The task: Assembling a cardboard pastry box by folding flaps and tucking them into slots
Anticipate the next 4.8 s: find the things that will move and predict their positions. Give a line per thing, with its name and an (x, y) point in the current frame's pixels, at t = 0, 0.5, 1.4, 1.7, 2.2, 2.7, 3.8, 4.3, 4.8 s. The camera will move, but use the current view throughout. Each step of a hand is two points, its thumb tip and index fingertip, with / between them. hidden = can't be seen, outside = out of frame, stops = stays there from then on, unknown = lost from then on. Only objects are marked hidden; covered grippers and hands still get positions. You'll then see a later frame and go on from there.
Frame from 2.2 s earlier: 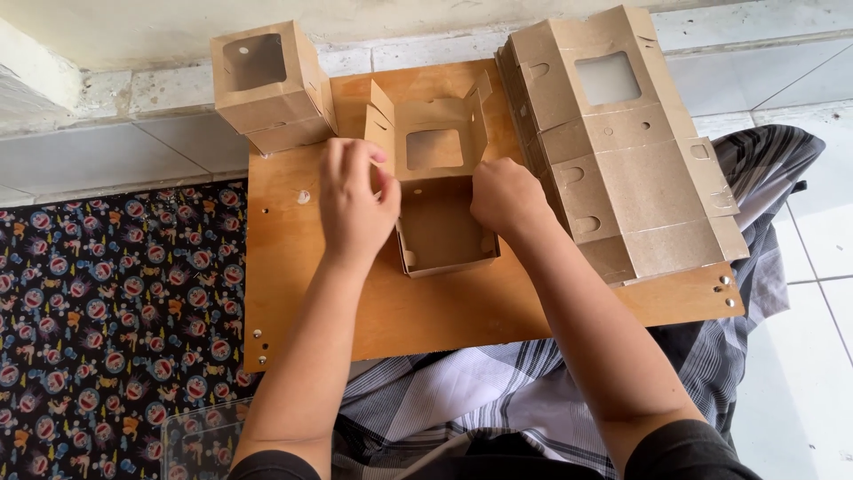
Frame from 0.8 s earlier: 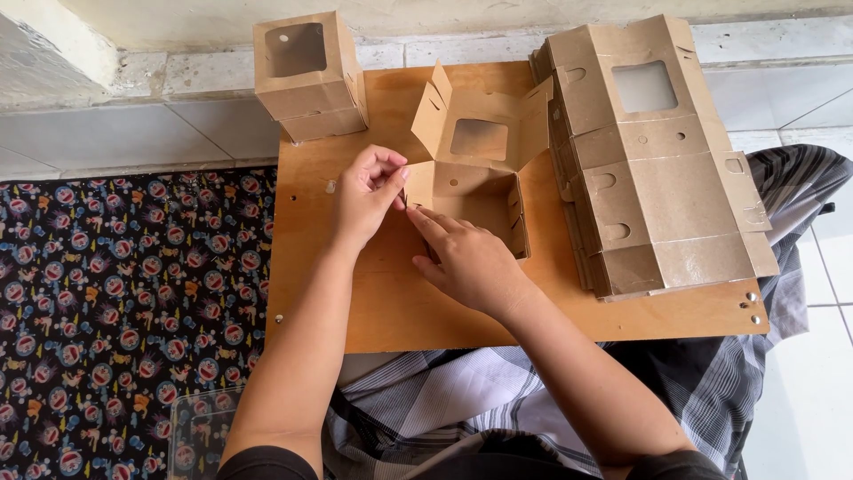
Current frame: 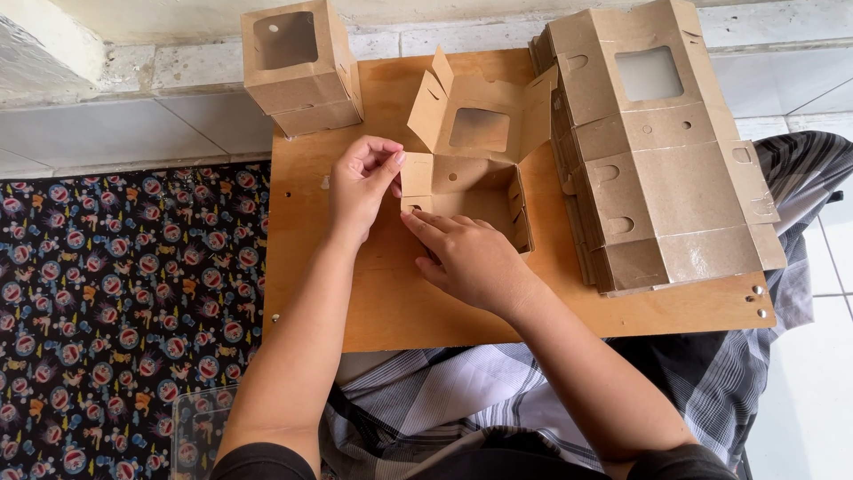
left hand: (401, 154)/(399, 150) (419, 167)/(416, 170) (429, 199)/(432, 175) (426, 190)/(425, 167) (426, 187)/(423, 163) (426, 182)/(419, 164) (429, 179)/(418, 167) (433, 180)/(422, 167) (427, 185)/(425, 163)
right hand: (424, 264)/(408, 216) (432, 220)/(435, 202) (471, 208)/(461, 181) (461, 212)/(449, 176) (456, 206)/(449, 173) (461, 199)/(450, 170) (460, 203)/(451, 173) (451, 213)/(439, 181) (456, 205)/(445, 187)

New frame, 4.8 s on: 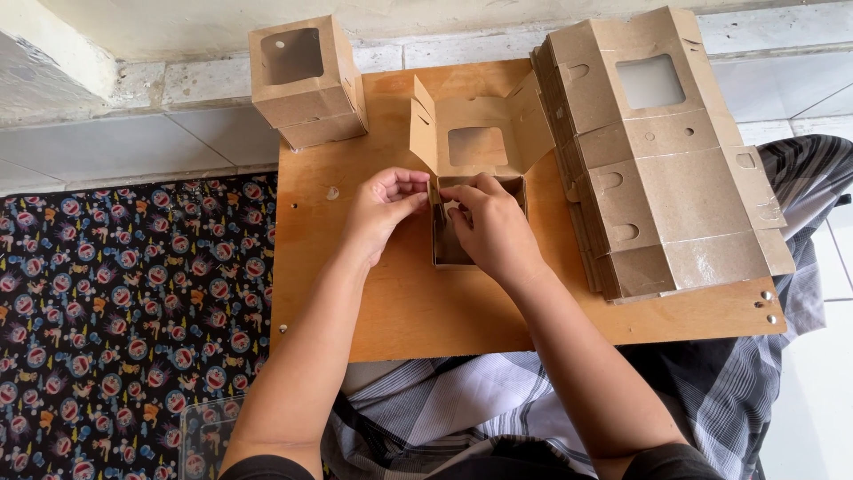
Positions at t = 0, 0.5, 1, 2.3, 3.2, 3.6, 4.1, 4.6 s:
brown cardboard pastry box with window lid: (477, 173) (476, 175) (478, 175) (477, 183) (471, 184) (475, 184) (474, 184) (461, 188)
left hand: (428, 197)/(426, 175) (433, 201)/(428, 182) (433, 192)/(432, 183) (433, 198)/(431, 199) (435, 205)/(433, 206) (438, 205)/(435, 202) (442, 205)/(437, 203) (420, 191)/(416, 184)
right hand: (457, 216)/(446, 198) (449, 219)/(440, 201) (450, 217)/(439, 198) (446, 212)/(423, 135) (439, 219)/(414, 145) (434, 246)/(447, 154) (448, 259)/(430, 180) (465, 189)/(466, 165)

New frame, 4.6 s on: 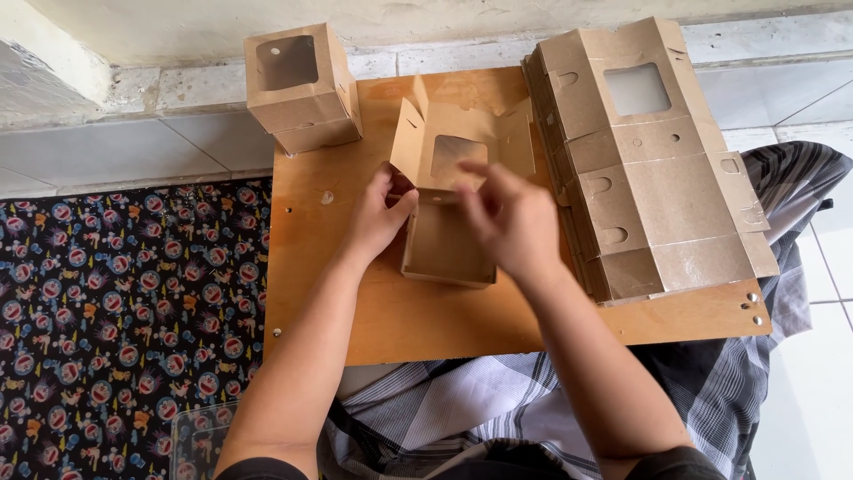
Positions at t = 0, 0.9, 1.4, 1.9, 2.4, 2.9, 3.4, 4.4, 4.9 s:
brown cardboard pastry box with window lid: (457, 189) (439, 204) (440, 195) (453, 159) (467, 160) (483, 170) (498, 157) stops
left hand: (417, 192)/(412, 186) (396, 195)/(396, 193) (375, 228)/(368, 205) (363, 162)/(351, 153) (412, 178)/(398, 144) (427, 185)/(405, 162) (466, 236)/(456, 239) (458, 230)/(460, 228) (460, 231)/(459, 230)
right hand: (461, 190)/(462, 167) (538, 152)/(551, 125) (541, 150)/(568, 119) (597, 150)/(568, 126) (558, 214)/(546, 197) (518, 236)/(517, 236) (487, 228)/(488, 223) (496, 224)/(493, 211) (498, 222)/(496, 210)

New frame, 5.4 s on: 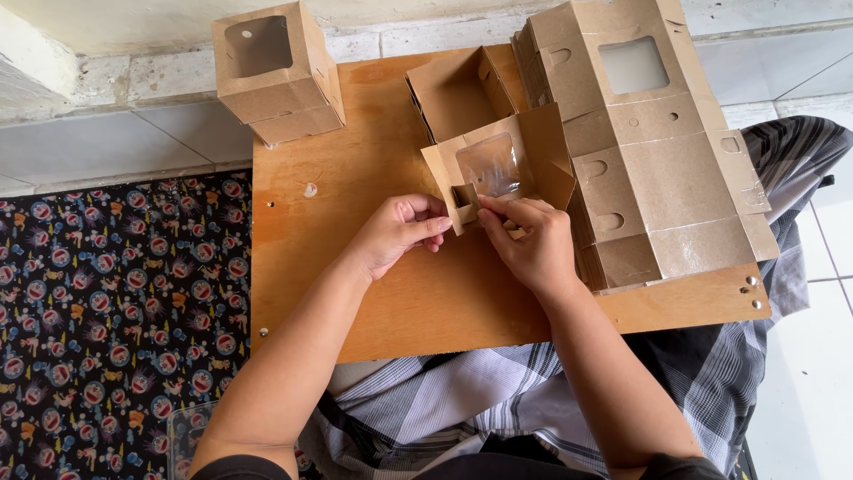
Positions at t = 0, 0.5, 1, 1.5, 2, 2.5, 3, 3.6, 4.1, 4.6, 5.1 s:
right hand: (485, 213)/(481, 201) (489, 216)/(486, 200) (486, 214)/(484, 201) (477, 220)/(479, 217) (475, 221)/(477, 224) (470, 222)/(472, 215) (473, 224)/(470, 216) (472, 227)/(468, 213) (472, 224)/(465, 209) (466, 219)/(459, 202) (466, 221)/(457, 207)

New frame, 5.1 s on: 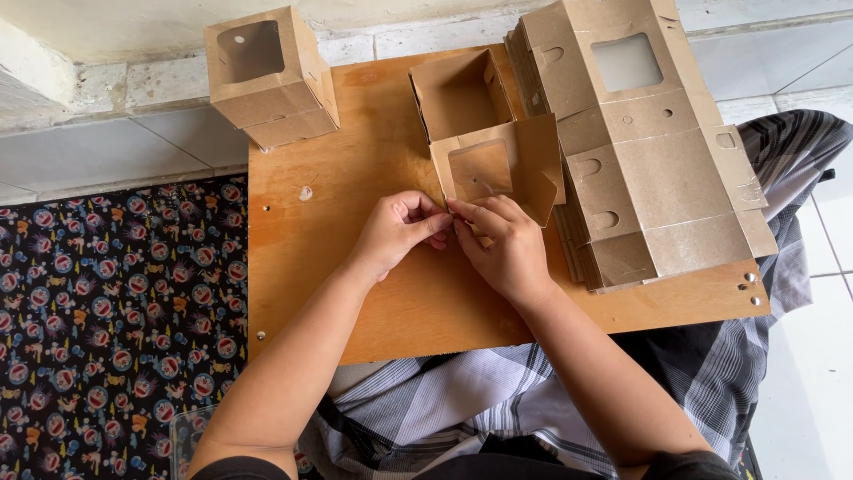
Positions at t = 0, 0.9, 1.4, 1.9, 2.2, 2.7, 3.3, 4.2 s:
brown cardboard pastry box with window lid: (477, 137) (471, 137) (467, 138) (458, 140) (437, 149) stops
left hand: (448, 218)/(444, 217) (450, 221)/(446, 186) (451, 220)/(464, 197) (443, 213)/(435, 203) (399, 196)/(388, 199) (388, 196)/(384, 187) (460, 234)/(456, 240) (459, 229)/(453, 230)
right hand: (462, 222)/(453, 207) (461, 218)/(475, 215) (460, 218)/(473, 231) (443, 233)/(458, 227) (502, 210)/(503, 181) (496, 214)/(521, 159) (491, 212)/(520, 156) (479, 216)/(506, 164)

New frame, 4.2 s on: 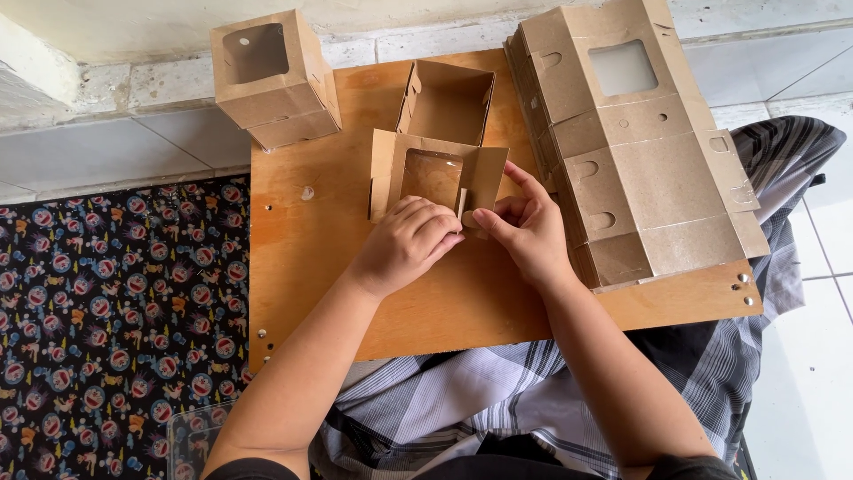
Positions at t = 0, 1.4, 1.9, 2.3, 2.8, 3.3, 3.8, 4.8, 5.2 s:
brown cardboard pastry box with window lid: (439, 147) (446, 143) (446, 143) (445, 140) (444, 139) (450, 134) (450, 131) (437, 148) (437, 189)
left hand: (461, 228)/(455, 229) (460, 232)/(458, 234) (461, 232)/(458, 231) (461, 230)/(459, 232) (465, 236)/(461, 228) (455, 222)/(454, 219) (454, 215)/(443, 215) (359, 177)/(364, 177) (364, 155)/(331, 115)
right hand: (480, 216)/(507, 164) (468, 222)/(500, 167) (484, 215)/(496, 174) (480, 215)/(492, 177) (473, 213)/(485, 185) (472, 217)/(480, 188) (465, 222)/(467, 200) (524, 179)/(543, 141) (515, 180)/(509, 154)

